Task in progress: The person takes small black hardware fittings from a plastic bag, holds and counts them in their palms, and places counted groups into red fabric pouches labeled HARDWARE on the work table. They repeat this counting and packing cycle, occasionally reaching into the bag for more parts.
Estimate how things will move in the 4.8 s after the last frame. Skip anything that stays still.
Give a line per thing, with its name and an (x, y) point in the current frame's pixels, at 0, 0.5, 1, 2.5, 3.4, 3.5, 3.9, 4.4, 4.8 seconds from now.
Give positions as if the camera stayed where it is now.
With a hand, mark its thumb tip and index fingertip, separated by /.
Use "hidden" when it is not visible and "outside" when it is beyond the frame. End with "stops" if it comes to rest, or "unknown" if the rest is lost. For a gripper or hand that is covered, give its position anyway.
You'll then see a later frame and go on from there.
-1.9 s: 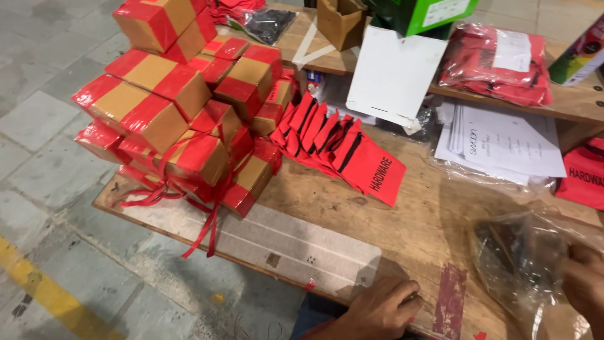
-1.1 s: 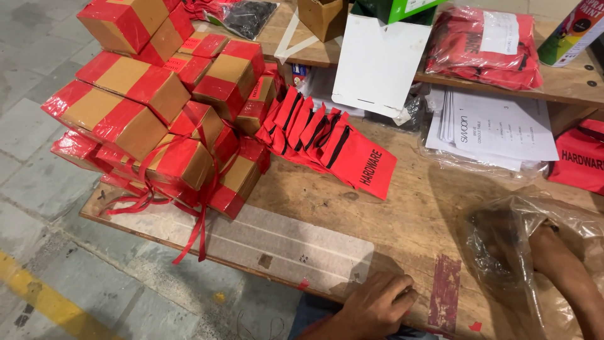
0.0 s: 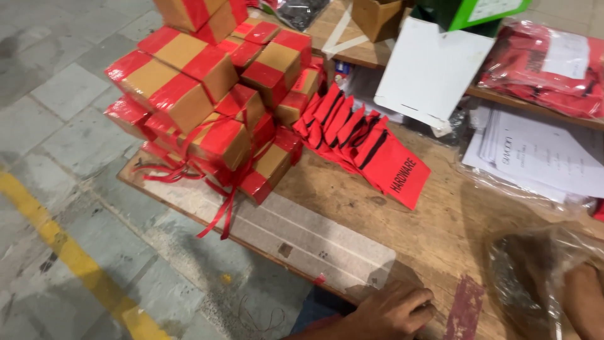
bunch of small black fittings: hidden hidden hidden hidden (453, 263) (449, 268) (439, 275) (439, 279) (439, 283)
left hand: (418, 321)/(427, 310) (398, 312)/(401, 294) (415, 327)/(424, 314) (395, 261)/(410, 266) (373, 238)/(406, 230) (382, 243)/(405, 230) (396, 270)/(403, 233) (395, 277)/(405, 234) (379, 263)/(402, 233)

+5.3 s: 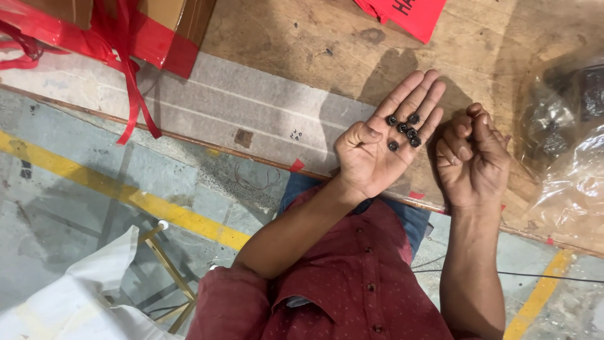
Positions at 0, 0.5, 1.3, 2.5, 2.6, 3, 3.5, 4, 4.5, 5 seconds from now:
bunch of small black fittings: (466, 127) (467, 125) (472, 134) (477, 122) (474, 120) (475, 118) (476, 120) (478, 119) (475, 119) (449, 123)
left hand: (379, 131)/(421, 71) (378, 128)/(416, 73) (379, 131)/(418, 76) (375, 135)/(415, 82) (375, 134)/(416, 82) (377, 135)/(419, 83) (379, 135)/(419, 83) (378, 135)/(420, 82) (377, 135)/(418, 83) (381, 139)/(420, 90)
right hand: (488, 118)/(476, 119) (515, 108)/(465, 97) (486, 121)/(464, 112) (491, 127)/(464, 107) (490, 126)/(463, 104) (490, 123)/(463, 102) (490, 125)/(462, 104) (493, 124)/(464, 104) (493, 124)/(464, 103) (467, 125)/(433, 104)

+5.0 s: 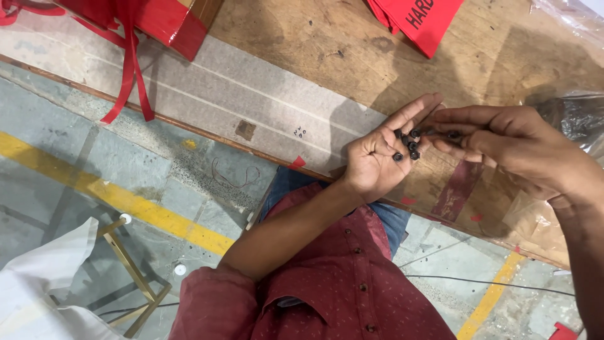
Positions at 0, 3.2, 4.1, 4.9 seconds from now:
red HARDWARE fabric pouch: (425, 20) (425, 20) (425, 20) outside
bunch of small black fittings: (408, 144) (419, 143) (439, 129) (449, 154)
left hand: (388, 143)/(429, 101) (417, 154)/(445, 100) (441, 143)/(465, 109) outside

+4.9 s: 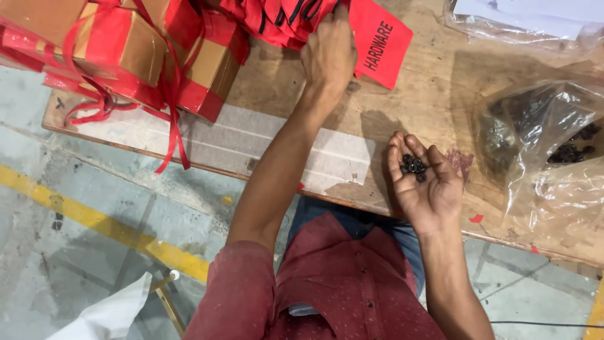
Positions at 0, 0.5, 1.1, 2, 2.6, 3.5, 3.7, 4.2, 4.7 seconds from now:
red HARDWARE fabric pouch: (376, 42) (398, 81) (413, 147) (421, 133) (521, 133) outside outside stops
bunch of small black fittings: (413, 167) (476, 175) (449, 142) hidden hidden hidden hidden hidden hidden
left hand: (347, 36)/(341, 15) (399, 50)/(399, 50) (435, 134)/(426, 127) (420, 119)/(413, 113) (447, 138)/(509, 119) (388, 170)/(402, 161) (387, 169)/(401, 160) (391, 169)/(404, 159) (395, 168)/(406, 156)
right hand: (435, 148)/(412, 140) (500, 152)/(470, 142) (448, 125)/(431, 124) (439, 112)/(422, 104) (505, 147)/(528, 97) outside outside (547, 143)/(559, 138) (518, 124)/(525, 109)

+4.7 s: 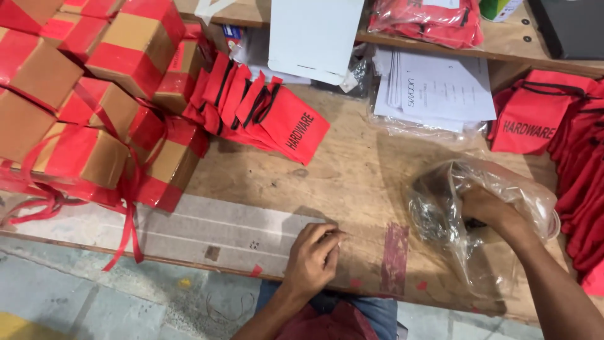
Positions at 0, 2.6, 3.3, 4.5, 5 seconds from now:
bunch of small black fittings: hidden hidden (392, 211) (388, 222) (384, 223)
left hand: (336, 247)/(344, 236) (367, 210)/(381, 212) (321, 214)/(345, 197) (312, 212)/(345, 198) (311, 213)/(344, 198)
right hand: (436, 202)/(440, 189) (379, 208)/(374, 204) (408, 200)/(400, 194) (412, 210)/(381, 204) (396, 218)/(380, 204)

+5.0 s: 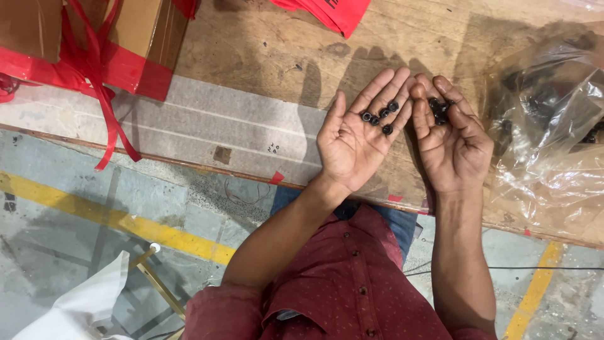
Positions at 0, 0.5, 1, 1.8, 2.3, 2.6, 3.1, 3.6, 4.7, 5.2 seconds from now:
bunch of small black fittings: (438, 110) (441, 114) (445, 118) hidden hidden hidden hidden (433, 125) (441, 121) hidden
left hand: (338, 90)/(390, 69) (335, 90)/(388, 68) (329, 92)/(381, 68) (343, 96)/(383, 69) (381, 120)/(385, 67) (367, 119)/(384, 67) (360, 118)/(385, 66) (365, 119)/(385, 67) (347, 118)/(381, 75) (343, 116)/(382, 73)
right hand: (459, 106)/(440, 82) (446, 113)/(426, 102) (461, 99)/(433, 92) (447, 111)/(424, 122) (447, 112)/(426, 122) (451, 114)/(429, 124) (454, 116)/(432, 129) (449, 113)/(425, 121) (459, 101)/(435, 93) (411, 99)/(389, 91)

